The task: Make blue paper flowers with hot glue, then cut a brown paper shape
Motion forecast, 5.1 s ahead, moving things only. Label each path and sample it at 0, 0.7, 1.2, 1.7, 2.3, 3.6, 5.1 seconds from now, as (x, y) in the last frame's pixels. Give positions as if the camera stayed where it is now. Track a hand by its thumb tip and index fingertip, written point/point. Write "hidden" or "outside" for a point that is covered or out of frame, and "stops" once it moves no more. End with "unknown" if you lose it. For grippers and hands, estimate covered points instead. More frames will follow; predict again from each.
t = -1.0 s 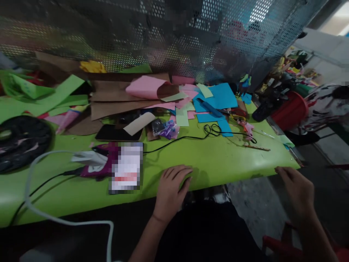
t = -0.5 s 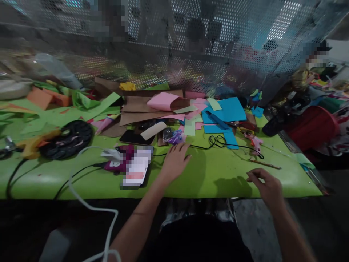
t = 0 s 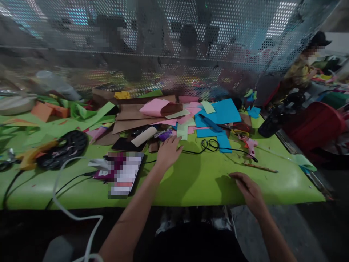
small brown paper piece: (154, 146) hidden hidden hidden (173, 157) (203, 170) (201, 172)
small plastic bag of purple pieces: (166, 135) (170, 142) stops
left hand: (180, 146)/(180, 138) (160, 151)/(155, 148) (154, 146)/(152, 146) (154, 144)/(152, 145) (169, 159)/(164, 152) (195, 179)/(199, 166) (201, 193)/(205, 179)
right hand: (236, 180)/(232, 179) (245, 183)/(242, 179) (243, 184)/(240, 183) (241, 185)/(239, 184) (235, 182)/(234, 180) (204, 167)/(201, 152) (216, 130)/(217, 122)

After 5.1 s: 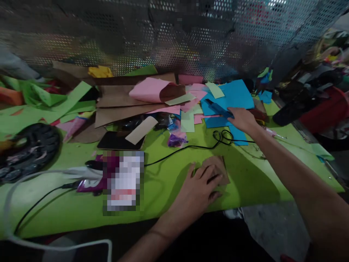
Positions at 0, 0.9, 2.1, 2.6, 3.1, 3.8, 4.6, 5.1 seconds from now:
yellow pencil: (279, 160) (279, 160) (279, 160) hidden hidden (276, 160) (266, 177) (245, 160)
dark blue utility knife: (219, 109) (189, 115) stops
large blue paper sheet: (230, 97) (225, 97) (219, 96) (218, 95) (223, 96) (226, 97) stops
yellow-handled scissors: hidden hidden (246, 99) (233, 109) (228, 116) stops
left hand: (220, 194)/(223, 177) (212, 186)/(220, 174) (205, 184)/(218, 175) (204, 185)/(218, 175) (204, 183)/(217, 175) (214, 186)/(219, 174) (219, 188)/(218, 176) (218, 186)/(218, 177)
right hand: (228, 118)/(227, 109) (224, 114)/(221, 112) (251, 94)/(242, 93) (235, 100)/(230, 99) (235, 110)/(230, 109) (287, 164)/(279, 158) (252, 174)/(253, 163) (232, 158)/(231, 157)

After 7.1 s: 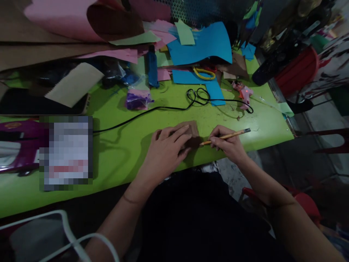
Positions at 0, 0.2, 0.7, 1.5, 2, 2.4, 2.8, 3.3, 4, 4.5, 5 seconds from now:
yellow pencil: (225, 137) (225, 138) (220, 119) (225, 113) (232, 111) (229, 113) (225, 117) (218, 115) (223, 122) (282, 157) (216, 111)
left hand: (188, 148)/(192, 138) (188, 148)/(192, 139) (190, 146)/(190, 140) (181, 126)/(183, 131) (120, 213)/(118, 215) unknown
right hand: (210, 138)/(212, 142) (210, 140)/(212, 144) (206, 116)/(208, 118) (229, 107)/(225, 110) (241, 104)/(236, 109) (234, 108)/(230, 111) (225, 111)/(222, 111) (204, 116)/(205, 116) (206, 117)/(200, 117) (281, 155)/(263, 155) (199, 111)/(203, 112)

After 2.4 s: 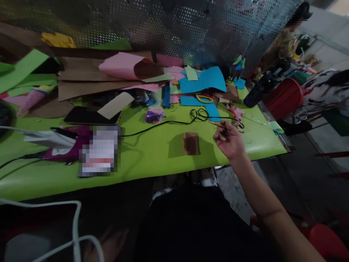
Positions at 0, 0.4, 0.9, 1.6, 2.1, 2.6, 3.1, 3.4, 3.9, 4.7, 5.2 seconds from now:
yellow pencil: (221, 125) (219, 128) (214, 127) (216, 132) (261, 157) (212, 124) (211, 124) (210, 125) (213, 132) (217, 138) (211, 125)
right hand: (224, 121)/(222, 124) (219, 124)/(216, 124) (203, 128)/(204, 128) (203, 127)/(200, 129) (260, 155)/(248, 157) (199, 124)/(202, 125) (197, 123)/(202, 126) (197, 124)/(202, 128) (200, 133)/(205, 135) (205, 141)/(208, 142) (197, 124)/(201, 126)

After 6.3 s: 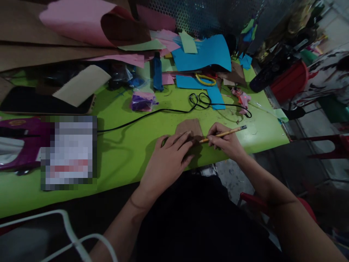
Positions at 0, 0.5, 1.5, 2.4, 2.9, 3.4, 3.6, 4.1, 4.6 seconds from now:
yellow pencil: (222, 135) (218, 118) (219, 130) (211, 116) (213, 120) (219, 138) (219, 138) (209, 118) (210, 121)
left hand: (191, 154)/(195, 141) (191, 154)/(191, 146) (190, 153)/(192, 143) (190, 154)/(191, 146) (189, 153)/(189, 146) (185, 150)/(188, 145) stops
right hand: (206, 137)/(210, 139) (204, 118)/(207, 119) (203, 132)/(207, 134) (195, 115)/(200, 118) (197, 122)/(202, 124) (203, 141)/(207, 143) (204, 141)/(207, 142) (193, 117)/(198, 119) (194, 123)/(200, 125)

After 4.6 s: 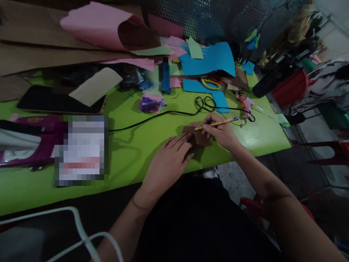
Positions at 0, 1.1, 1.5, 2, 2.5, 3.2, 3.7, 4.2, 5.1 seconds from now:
yellow pencil: (216, 124) (213, 121) (213, 120) (218, 136) (219, 135) (212, 125) (219, 143) (213, 126) (213, 139)
left hand: (191, 153)/(192, 148) (189, 158)/(193, 145) (189, 158)/(193, 145) (185, 157)/(188, 147) (185, 159)/(188, 146) (187, 159)/(189, 148) (183, 160)/(188, 149) (187, 159)/(189, 147) (181, 156)/(186, 150)
right hand: (201, 125)/(206, 127) (197, 121)/(201, 122) (197, 120)/(201, 121) (202, 139)/(206, 140) (202, 137)/(207, 138) (195, 126)/(201, 128) (201, 146)/(207, 147) (197, 127)/(201, 128) (195, 142)/(201, 144)

